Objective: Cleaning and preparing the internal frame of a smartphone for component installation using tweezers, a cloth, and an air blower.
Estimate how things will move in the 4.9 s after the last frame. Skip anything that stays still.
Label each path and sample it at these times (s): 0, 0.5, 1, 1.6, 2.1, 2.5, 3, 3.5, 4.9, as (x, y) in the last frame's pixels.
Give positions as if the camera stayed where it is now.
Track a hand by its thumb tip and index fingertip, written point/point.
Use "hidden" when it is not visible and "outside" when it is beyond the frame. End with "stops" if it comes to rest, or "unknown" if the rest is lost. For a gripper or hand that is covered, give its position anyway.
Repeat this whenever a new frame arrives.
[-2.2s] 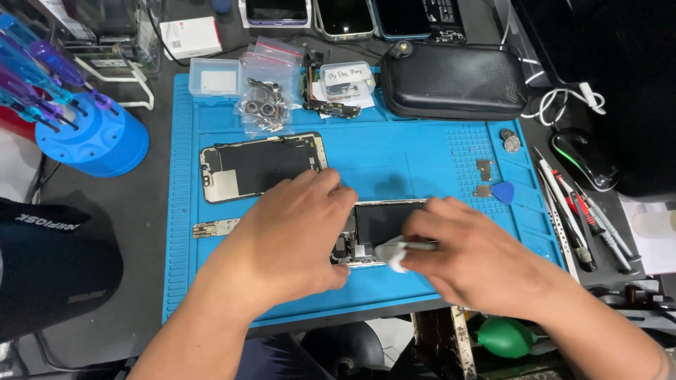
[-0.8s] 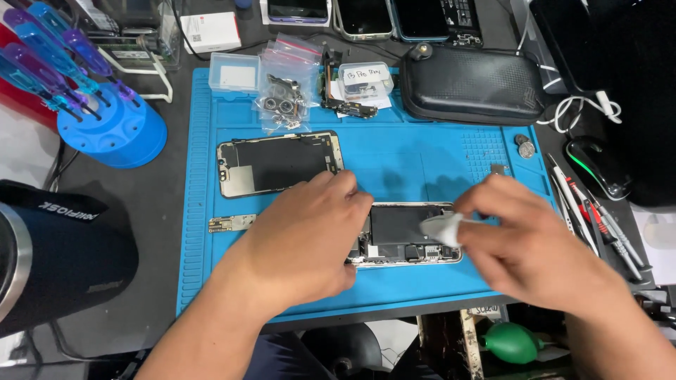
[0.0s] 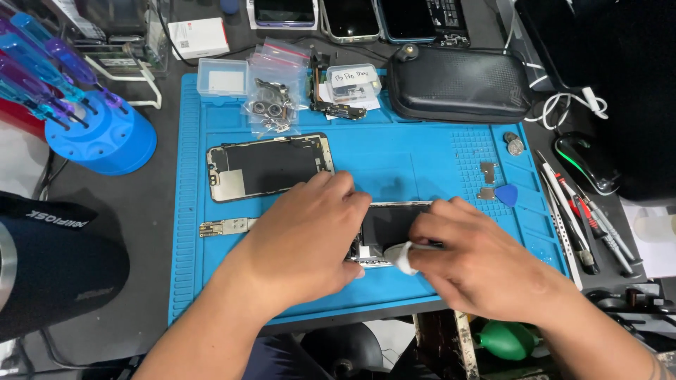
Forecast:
small white cleaning cloth: (400, 256) (444, 255) (412, 259) (445, 245) (441, 264) (437, 264) (449, 262) (441, 261) (480, 248)
gray metal tweezers: (426, 247) hidden hidden hidden (470, 258) (464, 260) (477, 258) (468, 256) hidden
left hand: (358, 276)/(346, 234) (353, 277)/(382, 206) (354, 279)/(380, 211) (356, 280)/(381, 207) (353, 280)/(377, 208) stops
right hand: (413, 262)/(416, 269) (466, 266)/(451, 270) (432, 273)/(415, 268) (464, 260)/(453, 261) (462, 266)/(466, 278) (461, 269)/(474, 285) (461, 278)/(472, 285) (461, 268)/(464, 276) (493, 259)/(463, 241)

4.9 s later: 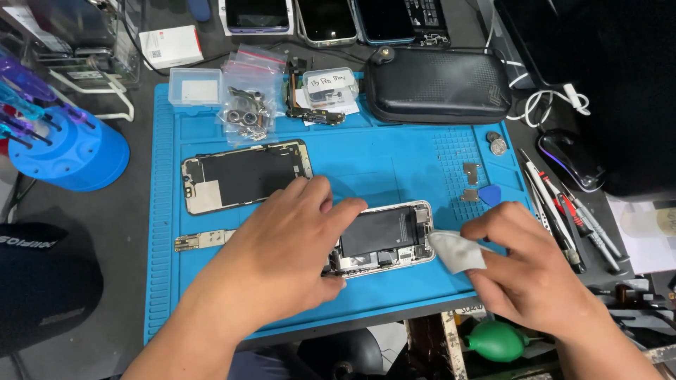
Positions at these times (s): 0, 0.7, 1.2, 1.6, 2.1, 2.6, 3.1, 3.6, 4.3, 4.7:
opened smartphone body with battery: (359, 242) (353, 236) (338, 233) (342, 234) (362, 240) (355, 237) (354, 235) (356, 237) stops
small white cleaning cloth: (456, 251) (438, 248) (438, 250) (445, 251) (461, 239) (583, 256) (531, 262) (454, 257) (428, 233) (433, 222)
gray metal tweezers: hidden (472, 243) (471, 243) (478, 244) hidden hidden hidden (482, 253) (458, 233) (464, 225)
left hand: (332, 284)/(354, 216) (331, 281)/(349, 202) (330, 280)/(335, 203) (329, 280)/(339, 205) (335, 282)/(352, 214) (331, 281)/(343, 208) (331, 282)/(345, 208) (321, 280)/(350, 212) stops
right hand: (469, 262)/(440, 245) (462, 267)/(455, 263) (463, 248)/(459, 265) (472, 254)/(471, 270) (471, 250)/(453, 243) (601, 269)/(602, 285) (548, 275)/(536, 279) (472, 267)/(462, 269) (442, 240)/(449, 250) (447, 231)/(450, 237)

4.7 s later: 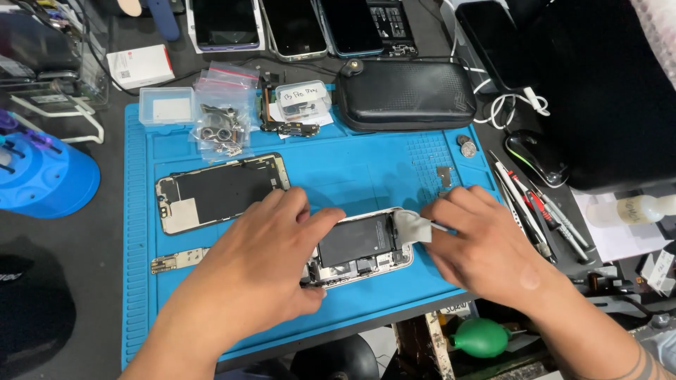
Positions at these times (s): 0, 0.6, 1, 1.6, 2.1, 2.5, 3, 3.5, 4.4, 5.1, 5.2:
small white cleaning cloth: (412, 227) (450, 218) (439, 208) (408, 233) (483, 220) (426, 279) (401, 281) (394, 276) (415, 274) (435, 271) (469, 260)
gray metal tweezers: (441, 228) hidden hidden hidden hidden hidden hidden hidden (440, 272) hidden hidden
right hand: (426, 235)/(429, 240) (462, 231)/(459, 229) (449, 220)/(448, 225) (428, 236)/(437, 251) (487, 228)/(470, 226) (446, 280)/(470, 297) (417, 288)/(426, 294) (407, 285)/(434, 296) (432, 277)/(443, 290) (443, 291)/(461, 288) (473, 277)/(478, 271)

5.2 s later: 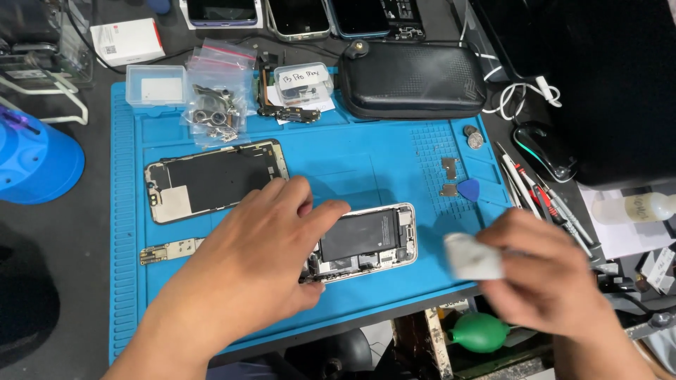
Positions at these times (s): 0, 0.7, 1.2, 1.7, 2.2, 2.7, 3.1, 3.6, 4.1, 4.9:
small white cleaning cloth: (473, 258) (478, 250) (397, 279) (372, 273) (348, 284) (371, 288) (437, 244) (464, 270) (329, 261) (325, 254)
left hand: (306, 285)/(339, 215) (312, 292)/(341, 213) (310, 283)/(350, 208) (318, 287)/(353, 207) (318, 284)/(353, 207) (291, 278)/(318, 240) (291, 279)/(317, 241) (285, 270)/(312, 243) (288, 270)/(302, 248) (290, 268)/(306, 242)
right hand: (478, 275)/(482, 268) (483, 268)/(486, 265) (410, 289)/(435, 297) (385, 275)/(398, 289) (373, 283)/(371, 290) (380, 298)/(362, 297) (430, 286)/(421, 259) (459, 301)/(458, 294) (346, 277)/(336, 284) (333, 273)/(347, 285)

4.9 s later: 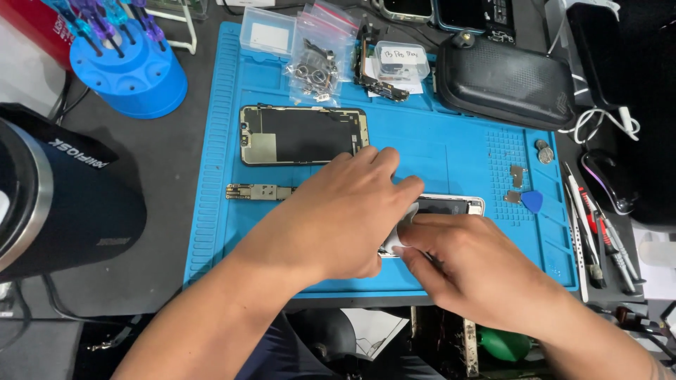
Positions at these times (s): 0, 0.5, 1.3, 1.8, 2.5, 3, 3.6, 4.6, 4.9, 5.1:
small white cleaning cloth: (399, 232) (439, 227) (455, 246) (397, 248) (420, 236) (396, 244) (407, 254) (403, 239) (408, 248) (416, 248)
gray metal tweezers: hidden hidden hidden (437, 244) (462, 230) (432, 237) (447, 244) (440, 230) (446, 239) (455, 238)
left hand: (358, 239)/(383, 217) (357, 244)/(385, 214) (357, 241)/(390, 212) (370, 259)/(407, 192) (350, 240)/(364, 220) (350, 242)/(366, 218) (348, 235)/(366, 220) (356, 249)/(369, 220) (357, 248)/(371, 219) (360, 256)/(370, 219)
right hand: (406, 251)/(415, 265) (437, 249)/(454, 265) (468, 262)/(463, 276) (434, 249)/(408, 252) (444, 246)/(431, 247) (413, 247)/(403, 247) (425, 260)/(425, 260) (419, 245)/(431, 250) (423, 252)/(435, 258) (434, 255)/(441, 259)

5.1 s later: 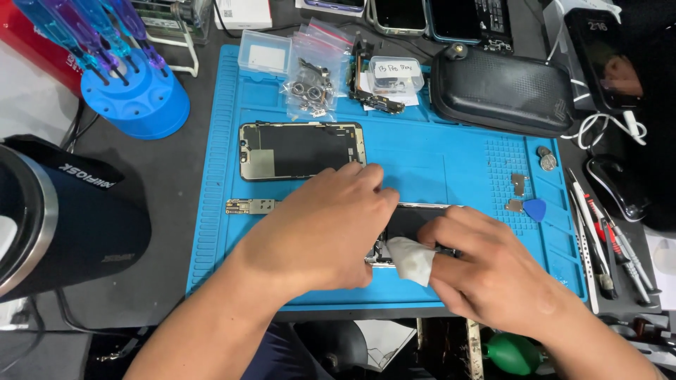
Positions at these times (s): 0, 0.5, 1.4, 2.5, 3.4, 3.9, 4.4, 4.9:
opened smartphone body with battery: (396, 235) (398, 235) (407, 234) (415, 234) stops
small white cleaning cloth: (412, 260) (397, 256) (657, 292) (609, 282) (566, 198) stops
gray metal tweezers: (446, 251) (538, 281) outside hidden hidden hidden hidden hidden
red-handled precision tool: (602, 226) (602, 226) (602, 226) (602, 226) (602, 226) (614, 234) stops
left hand: (356, 268)/(364, 232) (354, 258)/(366, 234) (392, 256)/(385, 204) (363, 271)/(387, 246) (374, 278)/(389, 232) (370, 276)/(389, 233) (371, 259)/(382, 263) (374, 264)/(376, 264)
right hand: (424, 269)/(434, 272) (410, 262)/(411, 266) (663, 299)/(654, 293) (615, 299)/(605, 265) (603, 263)/(632, 217) (607, 237)/(615, 224) (599, 234)/(607, 234) (597, 237)/(605, 243)

